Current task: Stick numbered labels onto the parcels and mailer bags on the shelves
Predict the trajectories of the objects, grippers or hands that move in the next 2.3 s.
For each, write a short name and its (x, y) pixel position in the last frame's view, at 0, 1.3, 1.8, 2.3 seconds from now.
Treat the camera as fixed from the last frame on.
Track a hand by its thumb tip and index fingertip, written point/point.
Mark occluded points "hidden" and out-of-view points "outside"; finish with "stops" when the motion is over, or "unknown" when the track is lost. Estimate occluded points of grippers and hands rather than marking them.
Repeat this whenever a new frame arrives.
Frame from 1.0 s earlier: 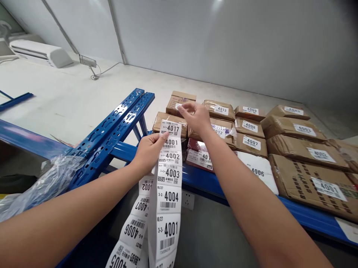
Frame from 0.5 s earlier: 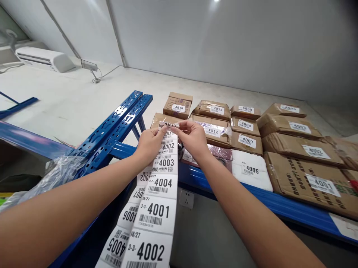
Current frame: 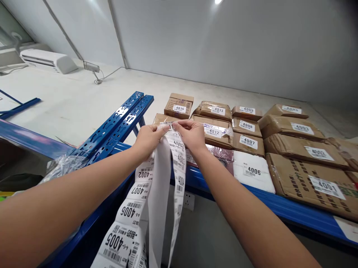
long strip of numbered labels: (159, 186) (143, 180) (139, 172) (136, 166)
white label 4017: (169, 126) hidden (188, 98) (188, 98)
white label 4002: hidden (151, 149) (147, 149) (143, 149)
white label 4003: hidden (148, 165) (142, 164) (136, 163)
white label 4004: hidden (144, 183) (137, 182) (130, 181)
left hand: (170, 127)/(167, 134) (148, 133)/(145, 145) unknown
right hand: (171, 123)/(173, 124) (173, 102)/(172, 108) (266, 122)/(272, 117) (304, 102)/(296, 109)

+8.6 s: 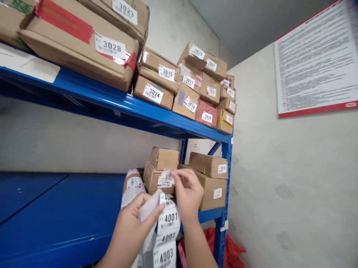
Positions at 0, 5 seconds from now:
white label 4003: (168, 176) (174, 165)

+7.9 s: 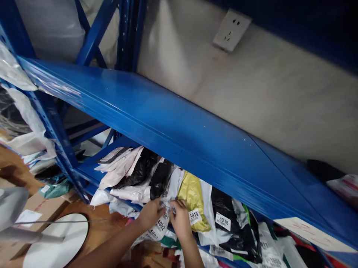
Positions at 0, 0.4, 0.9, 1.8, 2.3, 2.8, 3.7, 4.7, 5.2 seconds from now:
long strip of numbered labels: (157, 227) (145, 235) (146, 231) (150, 220) (153, 208) (156, 219) (141, 224) (139, 223) (138, 221)
second white label 4001: (164, 214) (153, 225) (153, 219) (154, 207) (155, 194) (156, 195) (158, 188) stops
second white label 4002: (160, 226) (144, 236) (145, 231) (147, 220) (152, 206) (157, 208) (146, 208) hidden hidden
second white label 4003: (153, 237) hidden hidden hidden (149, 216) (159, 225) (145, 222) (143, 203) (144, 203)
left hand: (163, 208)/(165, 198) (155, 219)/(161, 210) (149, 215)/(153, 192) (152, 206)/(159, 197) (154, 193)/(148, 205) (158, 205)/(156, 212) (144, 212)/(145, 218) (143, 192)/(140, 203) (144, 194)/(143, 202)
right hand: (175, 211)/(168, 207) (168, 198)/(164, 190) (168, 201)/(166, 209) (161, 210)/(160, 200) (162, 194)/(161, 198) (161, 191)/(160, 193) (146, 210)/(142, 207) (147, 190)/(144, 190) (139, 193)/(141, 193)

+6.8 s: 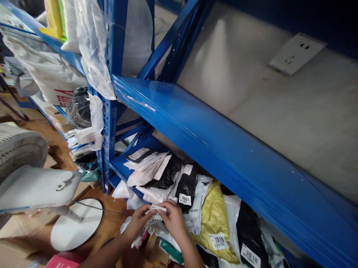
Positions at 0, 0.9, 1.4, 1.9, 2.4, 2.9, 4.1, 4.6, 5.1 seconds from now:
long strip of numbered labels: (152, 223) (146, 217) (152, 204) (155, 206) (157, 209) (160, 210) (155, 209) stops
second white label 4004: (157, 220) (155, 202) (159, 192) (163, 197) (164, 196) (165, 193) hidden hidden hidden
white label 4005: hidden (150, 213) (154, 201) (158, 205) (161, 206) (163, 204) hidden hidden hidden
left hand: (155, 210)/(155, 213) (155, 196)/(149, 205) (157, 187)/(157, 194) (162, 193)/(161, 199) (165, 189)/(161, 197) (166, 188)/(162, 195) (153, 202)/(149, 209) unknown
right hand: (159, 209)/(157, 206) (168, 189)/(171, 179) (167, 186)/(166, 180) (172, 197)/(167, 192) (168, 189)/(165, 190) (168, 190)/(166, 190) (165, 186)/(171, 181) unknown

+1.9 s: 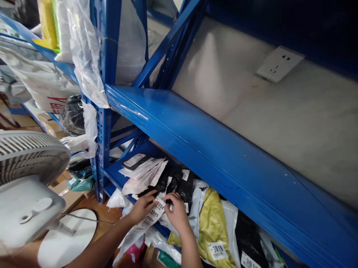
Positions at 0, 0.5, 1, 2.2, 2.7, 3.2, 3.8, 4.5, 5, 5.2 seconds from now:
long strip of numbered labels: (151, 216) (154, 219) (157, 220) (151, 219) (151, 218) (150, 218) (151, 228) (152, 218) (147, 219) (147, 218)
white label 4005: (154, 214) (157, 215) (160, 213) hidden hidden hidden (157, 205) (161, 196) (160, 192) (162, 191)
left hand: (158, 201)/(157, 208) (161, 196)/(158, 205) (162, 195)/(158, 203) (150, 211)/(145, 219) unknown
right hand: (169, 205)/(163, 200) (165, 196)/(162, 198) (165, 197)/(162, 198) (162, 193)/(168, 187) unknown

